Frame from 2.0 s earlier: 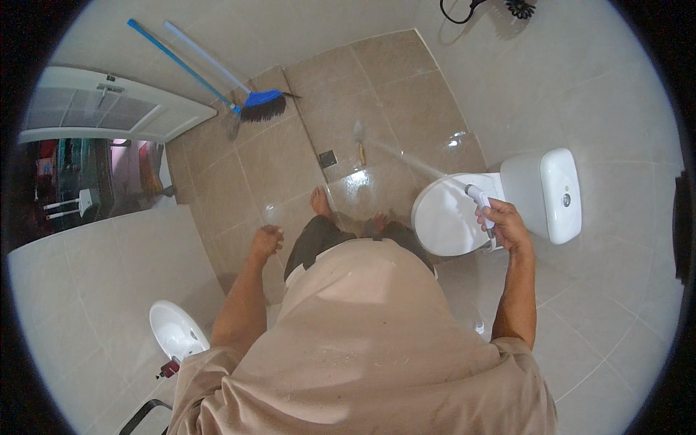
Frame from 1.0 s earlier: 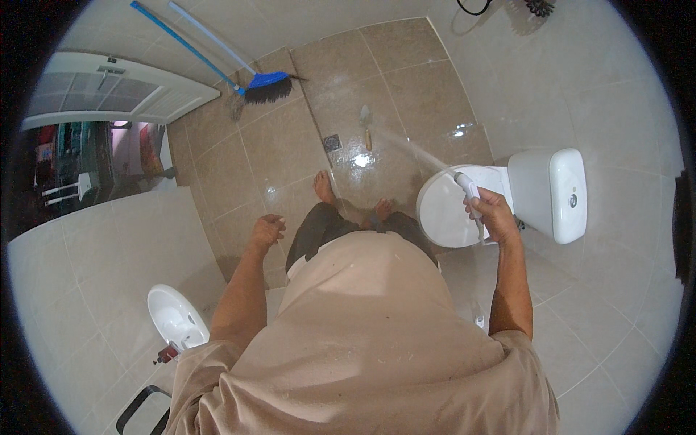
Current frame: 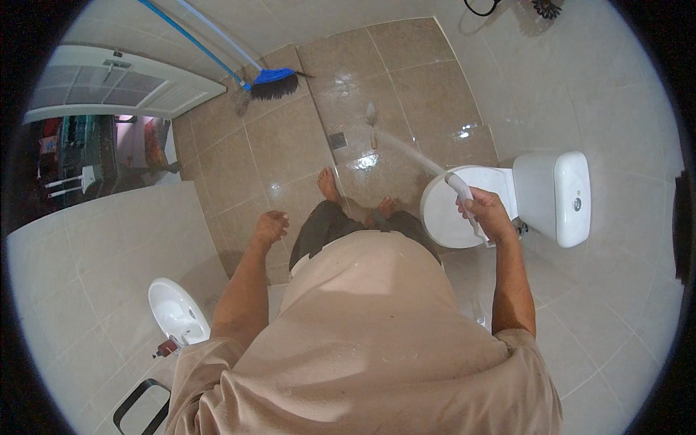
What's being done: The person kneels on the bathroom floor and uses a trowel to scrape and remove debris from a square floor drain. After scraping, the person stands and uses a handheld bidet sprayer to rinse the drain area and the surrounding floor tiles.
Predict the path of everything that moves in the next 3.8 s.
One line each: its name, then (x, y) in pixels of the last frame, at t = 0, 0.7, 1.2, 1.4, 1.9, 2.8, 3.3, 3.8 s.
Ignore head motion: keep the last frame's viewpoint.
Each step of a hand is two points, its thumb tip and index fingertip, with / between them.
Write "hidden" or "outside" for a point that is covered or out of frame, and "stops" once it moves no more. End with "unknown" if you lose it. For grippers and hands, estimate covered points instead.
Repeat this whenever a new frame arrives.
white bidet sprayer: (463, 192) (447, 201) (463, 189) (465, 187) (447, 200) (481, 183) (475, 193) (460, 226)
left hand: (287, 214)/(285, 216) (288, 213)/(287, 213) (285, 211)/(284, 211) (283, 207)/(282, 207) (284, 206)/(282, 207) (271, 206)/(272, 207) (301, 187)/(300, 187) (458, 113)/(461, 118)
right hand: (465, 204)/(457, 198) (454, 211)/(448, 201) (463, 197)/(458, 191) (466, 196)/(460, 192) (451, 208)/(445, 204) (473, 189)/(480, 180) (471, 212)/(475, 196) (459, 246)/(463, 225)

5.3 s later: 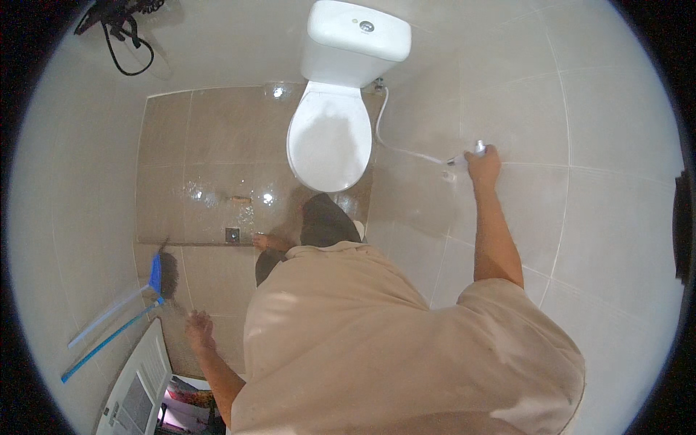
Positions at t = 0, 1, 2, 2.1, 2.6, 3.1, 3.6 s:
left hand: (193, 313)/(199, 312) (197, 323)/(199, 320) (194, 307)/(198, 305) (201, 306)/(206, 303) (201, 264)/(208, 266) (171, 174)/(175, 178) (238, 290)/(241, 288)
right hand: (468, 153)/(484, 149) (452, 168)/(459, 153) (283, 45)/(293, 47) (258, 12)/(264, 12) unknown

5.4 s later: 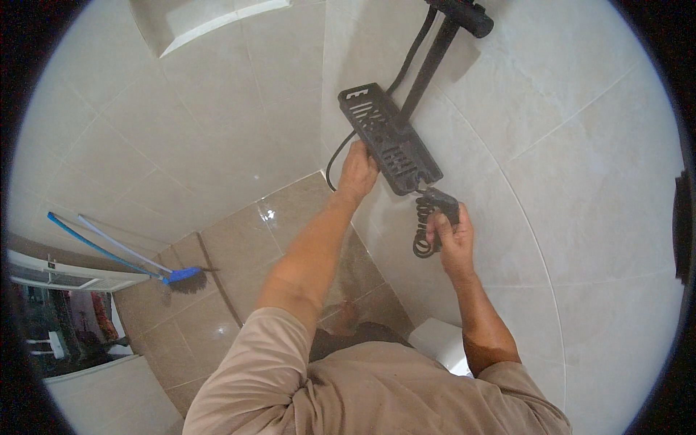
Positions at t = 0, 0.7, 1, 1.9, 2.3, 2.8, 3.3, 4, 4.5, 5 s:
black spray gun with coiled hose: (446, 209) (432, 204) (403, 220) (371, 224) (394, 235) (394, 220) (394, 215) (400, 217) stops
left hand: (373, 154)/(371, 142) (365, 149)/(370, 154) (330, 170)/(338, 177) (271, 292)/(271, 293) (367, 146)/(370, 155) (368, 150)/(373, 149) (368, 154)/(372, 149) (365, 155)/(366, 142) (363, 154)/(366, 145) (372, 152)/(373, 143)
right hand: (438, 214)/(436, 207) (428, 214)/(422, 209) (409, 229)/(399, 207) (379, 228)/(371, 221) (404, 246)/(394, 234) (398, 237)/(390, 223) (397, 235)/(390, 217) (401, 236)/(394, 218) stops

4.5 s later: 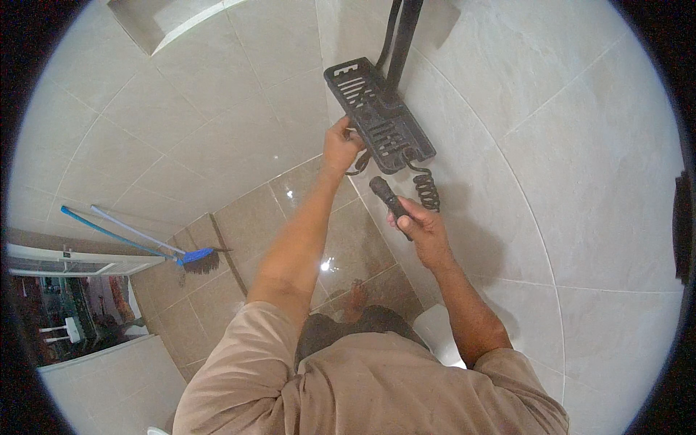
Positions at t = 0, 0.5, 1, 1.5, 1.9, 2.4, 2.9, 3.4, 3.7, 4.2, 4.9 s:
right hand: (397, 221)/(392, 200) (395, 220)/(389, 199) (398, 218)/(391, 197) (396, 217)/(388, 196) (396, 213)/(386, 199) (400, 213)/(390, 203) (396, 212)/(386, 202) (402, 212)/(391, 207) (414, 210)/(401, 209) (407, 205)/(396, 198) (406, 201)/(395, 201)

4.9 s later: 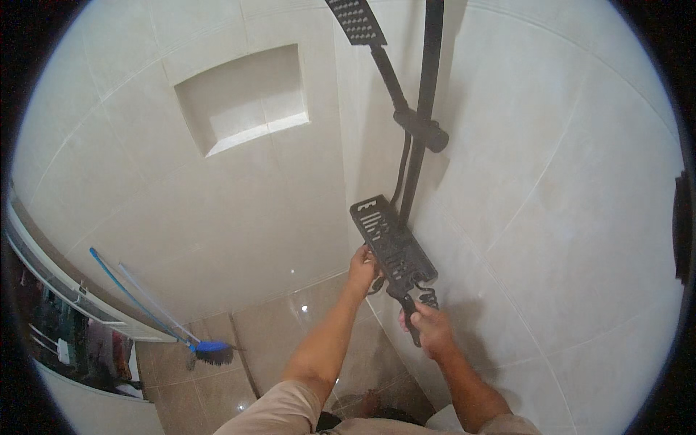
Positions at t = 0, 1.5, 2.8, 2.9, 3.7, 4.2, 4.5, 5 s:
black spray gun with coiled hose: (408, 309) (428, 303) (415, 309) (410, 309) (417, 316) (420, 313) (418, 313) (423, 307)
left hand: (375, 257)/(378, 252) (377, 252)/(383, 258) (378, 254)/(386, 264) (372, 252)/(379, 262) (377, 247)/(386, 266) (376, 251)/(385, 256) stops
right hand: (413, 315)/(404, 315) (433, 310)/(421, 304) (422, 318)/(410, 315) (419, 318)/(406, 315) (422, 319)/(411, 315) (422, 323)/(416, 307) (420, 322)/(412, 308) (428, 316)/(417, 310)

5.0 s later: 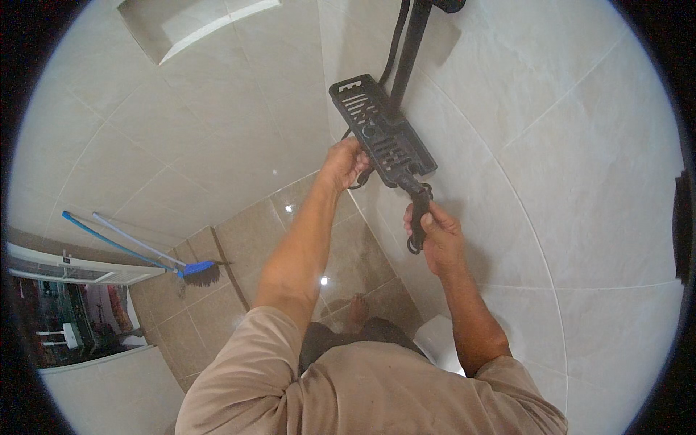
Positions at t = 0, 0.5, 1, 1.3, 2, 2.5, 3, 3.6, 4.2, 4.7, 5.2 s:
black spray gun with coiled hose: (419, 203) (431, 200) (437, 200) (449, 193) (455, 192) (431, 200) stops
black shower faucet handle: (361, 158) (358, 151) (359, 151) (359, 159) (365, 154) (367, 157) (371, 150) (371, 144) (373, 141) stops
left hand: (362, 138)/(369, 142) (363, 150)/(366, 149) (366, 147)/(367, 148) (349, 158)/(350, 151) (364, 153)/(363, 166) (368, 147)/(366, 158) (374, 148)/(368, 153) (383, 149)/(372, 140) (381, 146)/(371, 147) (382, 150)/(370, 139) (384, 140)/(373, 137)
right hand: (425, 215)/(411, 206) (442, 209)/(423, 199) (448, 212)/(429, 200) (463, 206)/(439, 189) (471, 201)/(448, 193) (443, 213)/(428, 199) (437, 218)/(427, 202) (441, 216)/(430, 199) (443, 215)/(432, 195) (441, 215)/(429, 198) (446, 196)/(434, 189)

